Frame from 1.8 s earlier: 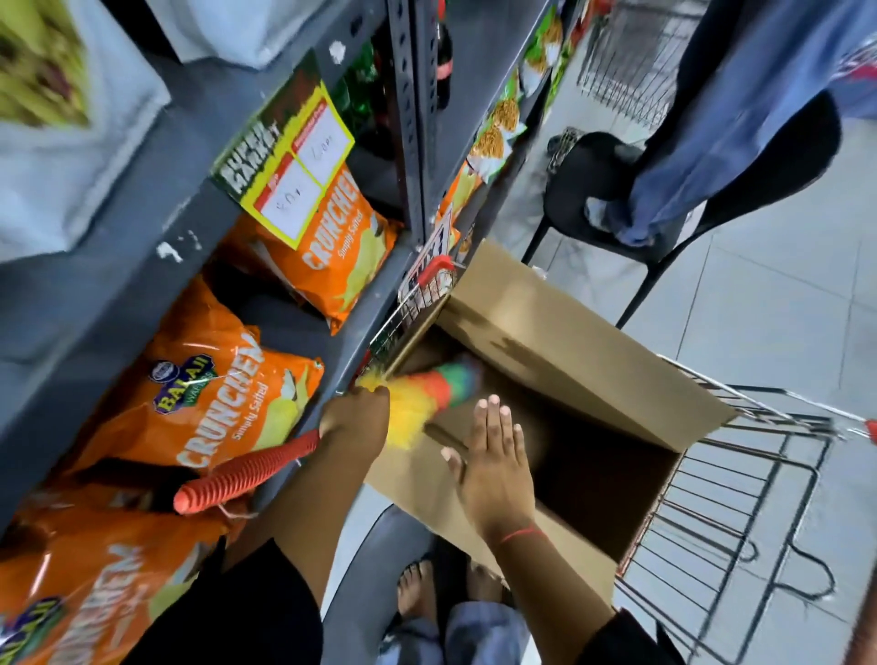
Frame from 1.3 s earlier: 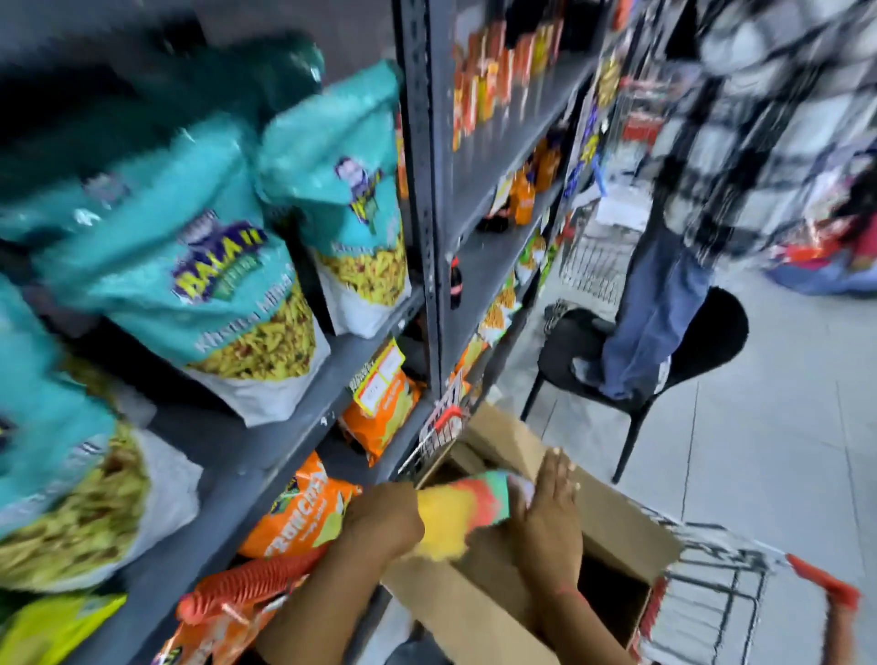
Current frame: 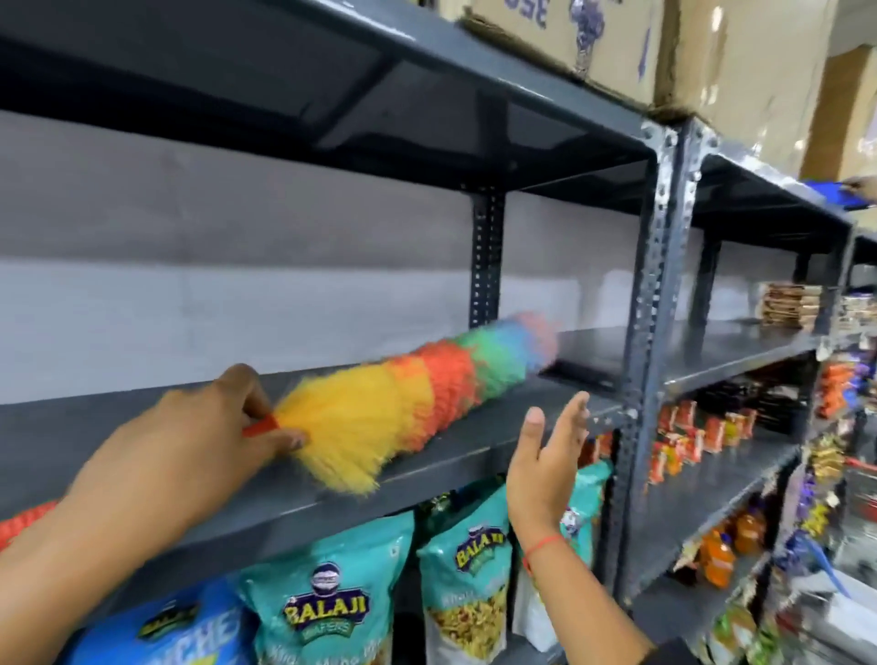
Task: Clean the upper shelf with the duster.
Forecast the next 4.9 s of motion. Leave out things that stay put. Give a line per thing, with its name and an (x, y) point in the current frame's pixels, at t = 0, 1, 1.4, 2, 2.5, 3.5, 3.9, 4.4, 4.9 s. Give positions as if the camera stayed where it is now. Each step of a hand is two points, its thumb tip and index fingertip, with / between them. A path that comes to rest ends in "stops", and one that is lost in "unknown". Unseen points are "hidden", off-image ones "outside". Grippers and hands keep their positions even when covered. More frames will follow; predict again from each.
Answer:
rainbow duster with red handle: (329, 426) (263, 414) (242, 434) (122, 441) outside outside outside outside hidden
left hand: (314, 439)/(270, 418) (257, 410)/(240, 405) (233, 447)/(201, 447) (87, 440)/(47, 446) outside outside outside unknown
right hand: (531, 410)/(582, 391) (437, 413)/(479, 371) (390, 428)/(416, 376) (389, 432)/(413, 379) (122, 552)/(184, 441) outside outside outside outside

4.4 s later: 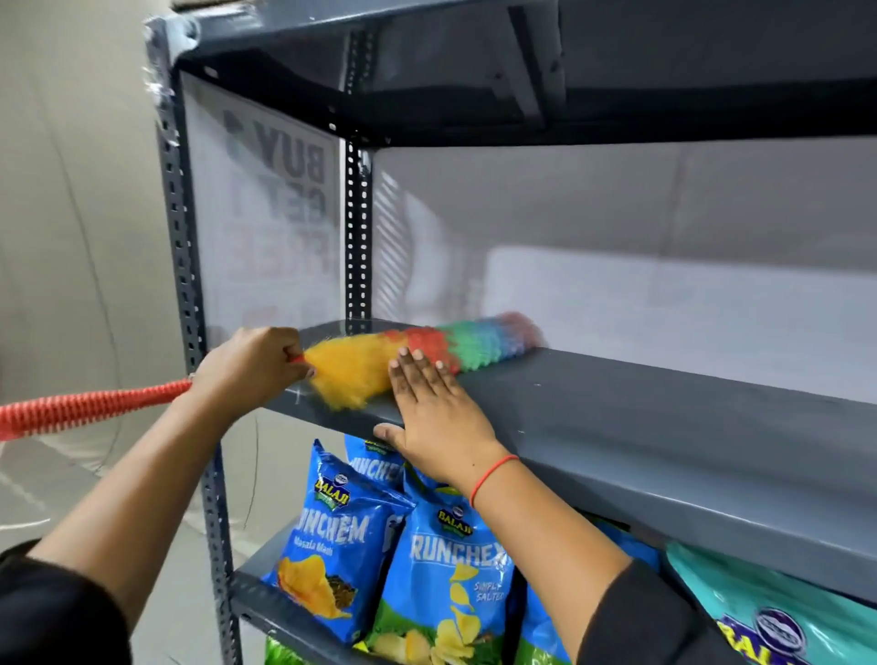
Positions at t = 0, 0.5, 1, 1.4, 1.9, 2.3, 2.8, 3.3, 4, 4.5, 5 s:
rainbow duster with red handle: (333, 367) (279, 350) (224, 352) (204, 355) (215, 358) (289, 373) (388, 378) (524, 404) (611, 376) (696, 381) (798, 411)
left hand: (312, 368)/(294, 368) (263, 344)/(240, 351) (195, 345)/(176, 355) (174, 349)/(148, 361) (189, 356)/(165, 368) (265, 370)/(243, 374) (364, 376)/(352, 369) (501, 395)/(492, 384) (586, 367)/(572, 364) (671, 369)/(649, 366) (772, 393)/(731, 392)
right hand: (374, 418)/(394, 352) (342, 419)/(373, 349) (339, 421)/(372, 348) (340, 424)/(373, 349) (347, 414)/(378, 343) (384, 434)/(412, 355) (467, 443)/(495, 368) (565, 444)/(611, 374) (736, 490)/(812, 431) (850, 522)/outside outside

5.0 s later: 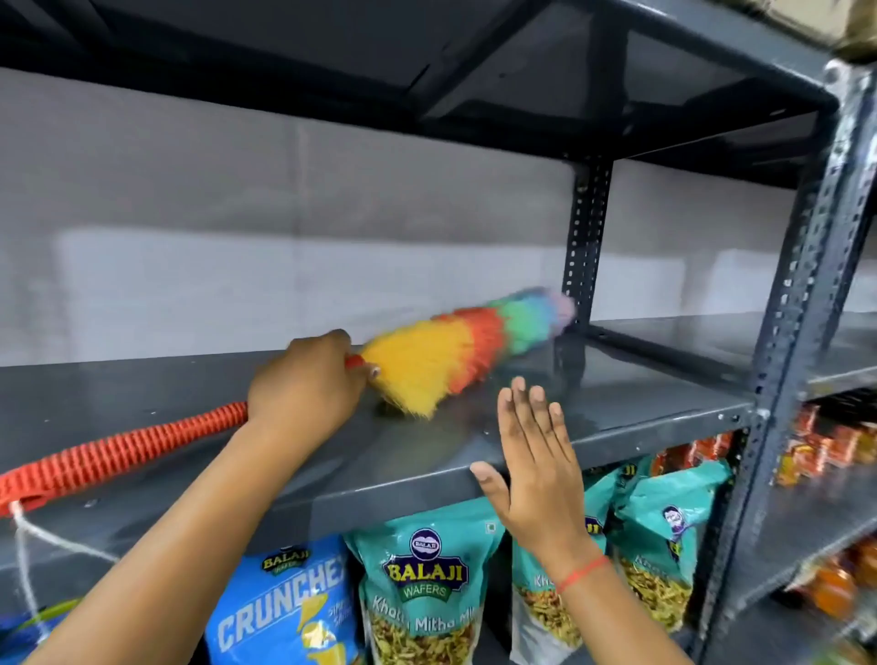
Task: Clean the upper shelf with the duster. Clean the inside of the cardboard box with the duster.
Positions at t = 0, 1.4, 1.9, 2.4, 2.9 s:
rainbow duster with red handle: (393, 367) (435, 344) (584, 516) outside outside
left hand: (373, 357)/(344, 364) (415, 342)/(386, 351) (577, 509)/(508, 483) outside outside
right hand: (472, 452)/(506, 383) (522, 441)/(569, 382) (770, 532)/outside outside outside

